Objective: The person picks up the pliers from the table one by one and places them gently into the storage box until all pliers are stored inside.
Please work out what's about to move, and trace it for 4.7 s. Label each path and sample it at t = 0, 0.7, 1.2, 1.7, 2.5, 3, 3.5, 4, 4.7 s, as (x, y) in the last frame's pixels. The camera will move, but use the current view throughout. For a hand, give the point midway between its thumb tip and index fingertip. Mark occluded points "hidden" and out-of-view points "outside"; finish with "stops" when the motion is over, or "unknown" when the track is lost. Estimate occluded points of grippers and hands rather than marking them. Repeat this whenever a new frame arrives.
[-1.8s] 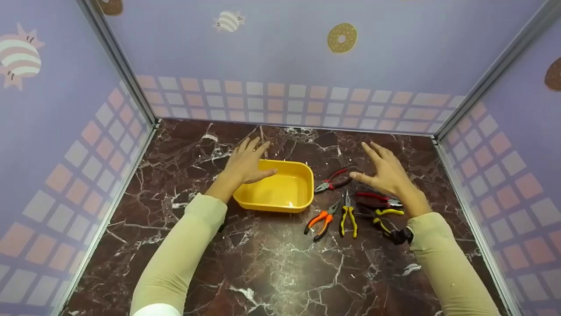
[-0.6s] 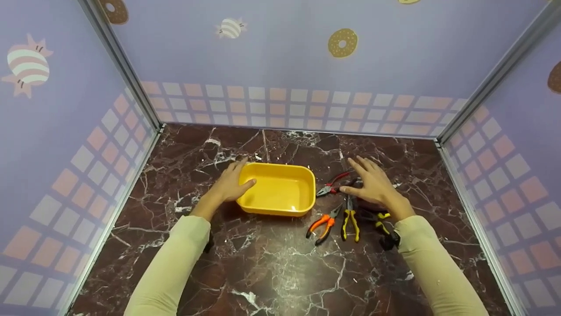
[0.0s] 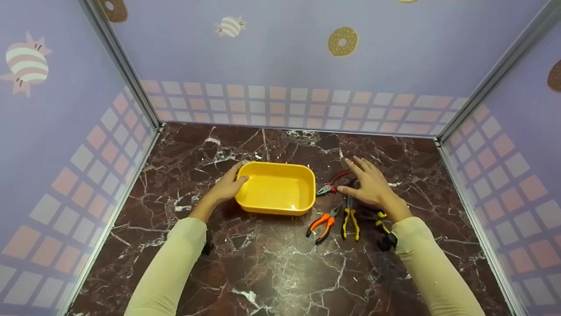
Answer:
right hand: (339, 170) (336, 172) (333, 177) (329, 180) (332, 179) (329, 183) (328, 183) (328, 184) (331, 187)

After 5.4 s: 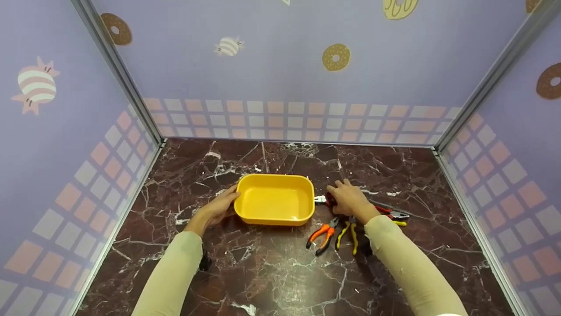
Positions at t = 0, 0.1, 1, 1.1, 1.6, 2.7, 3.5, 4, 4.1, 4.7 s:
red and black combination pliers: (330, 200) (330, 200) (336, 189) (337, 189) (338, 185) (331, 180) (326, 178) (318, 177) (316, 178) (309, 181)
right hand: (329, 196) (329, 196) (338, 187) (340, 187) (340, 183) (335, 181) (328, 178) (319, 177) (318, 178) (309, 181)

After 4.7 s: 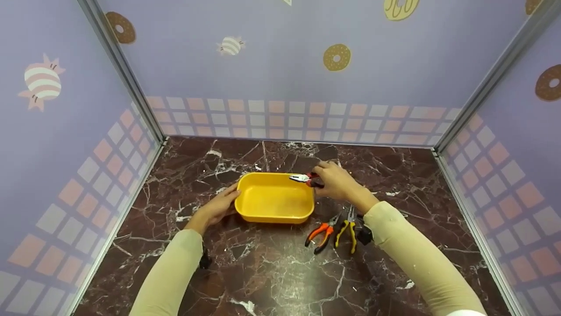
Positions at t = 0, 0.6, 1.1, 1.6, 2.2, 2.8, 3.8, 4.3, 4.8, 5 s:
red and black combination pliers: (309, 180) (309, 178) (307, 179) (303, 179) (294, 183) (288, 188) (282, 195) (279, 199) stops
right hand: (309, 180) (309, 179) (308, 179) (305, 178) (297, 181) (291, 186) (284, 193) (279, 198) stops

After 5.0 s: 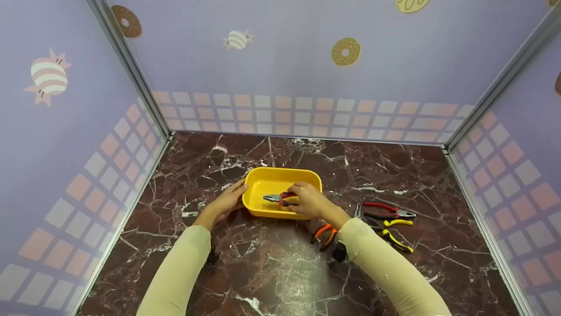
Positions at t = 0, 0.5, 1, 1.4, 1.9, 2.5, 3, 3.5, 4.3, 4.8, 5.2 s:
right hand: (283, 198) (285, 198) (285, 199) (285, 200) (285, 201) (286, 202) (284, 199) (283, 198) (282, 196) (292, 191) (302, 185)

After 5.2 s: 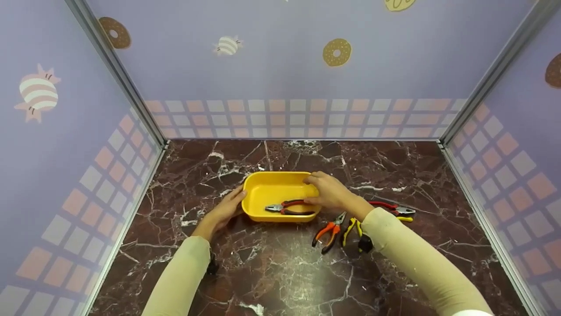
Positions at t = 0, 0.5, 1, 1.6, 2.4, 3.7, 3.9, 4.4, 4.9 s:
right hand: (301, 188) (310, 185) (316, 186) (328, 188) (341, 188) (356, 192) (359, 193) (365, 197) (368, 200)

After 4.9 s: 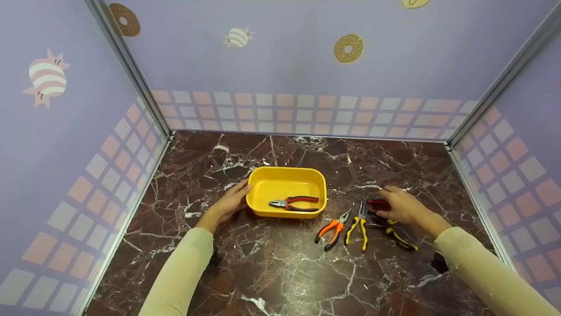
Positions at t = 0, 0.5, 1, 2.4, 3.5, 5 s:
red and black pliers: (381, 207) (381, 207) (384, 207) (380, 206) (382, 204) (378, 193)

